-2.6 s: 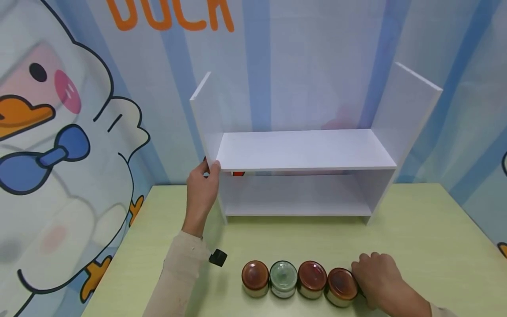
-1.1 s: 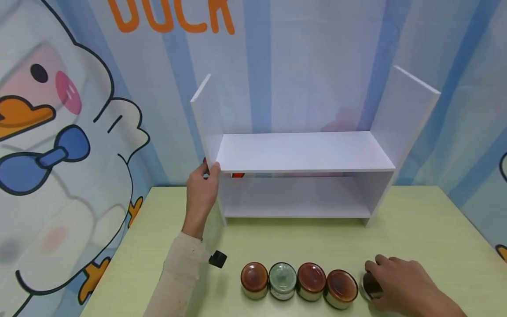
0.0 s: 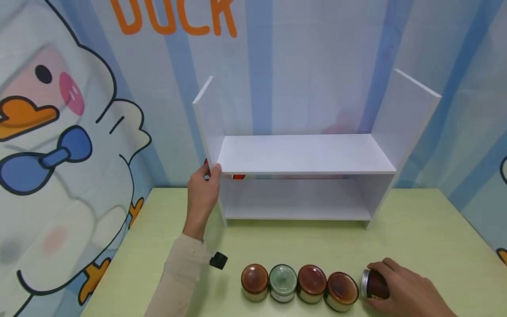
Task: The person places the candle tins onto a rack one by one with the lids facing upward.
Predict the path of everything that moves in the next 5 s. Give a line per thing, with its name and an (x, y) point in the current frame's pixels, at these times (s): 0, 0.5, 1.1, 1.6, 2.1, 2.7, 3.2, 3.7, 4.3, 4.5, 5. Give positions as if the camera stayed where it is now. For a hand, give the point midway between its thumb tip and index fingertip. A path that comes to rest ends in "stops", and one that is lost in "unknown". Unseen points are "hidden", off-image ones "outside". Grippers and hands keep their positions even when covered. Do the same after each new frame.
right hand: (354, 276) (354, 272) (356, 267) (358, 264) (359, 265) (364, 264) (366, 264) stops

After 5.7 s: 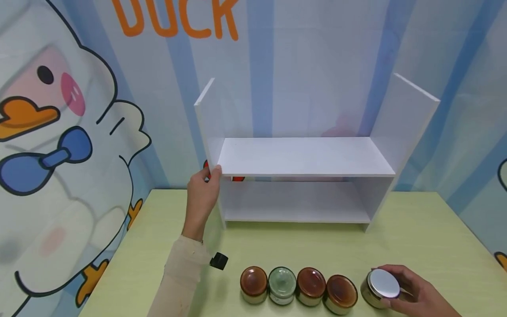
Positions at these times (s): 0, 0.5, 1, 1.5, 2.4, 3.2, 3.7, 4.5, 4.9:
amber candle jar with silver lid: (380, 288) (381, 288) (381, 288) (379, 285) (382, 268) (379, 236) (379, 223) (377, 203) (379, 193)
right hand: (369, 271) (370, 271) (369, 271) (367, 268) (370, 251) (370, 221) (371, 210) (370, 193) (372, 185)

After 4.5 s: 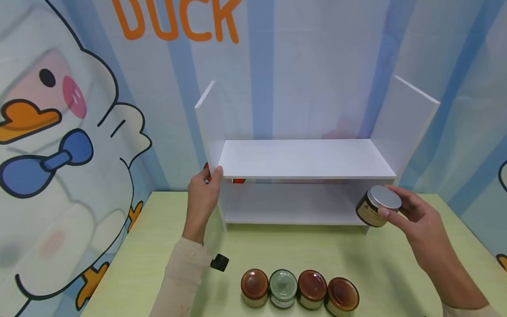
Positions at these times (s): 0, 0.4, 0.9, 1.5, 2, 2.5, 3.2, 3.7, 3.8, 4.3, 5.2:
amber candle jar with silver lid: (378, 206) (380, 196) (380, 185) (378, 179) (378, 173) (374, 169) (370, 162) (367, 158) (367, 158) (364, 156) hidden
right hand: (371, 196) (373, 188) (374, 178) (371, 172) (370, 166) (366, 162) (362, 153) (360, 149) (359, 148) (355, 145) unknown

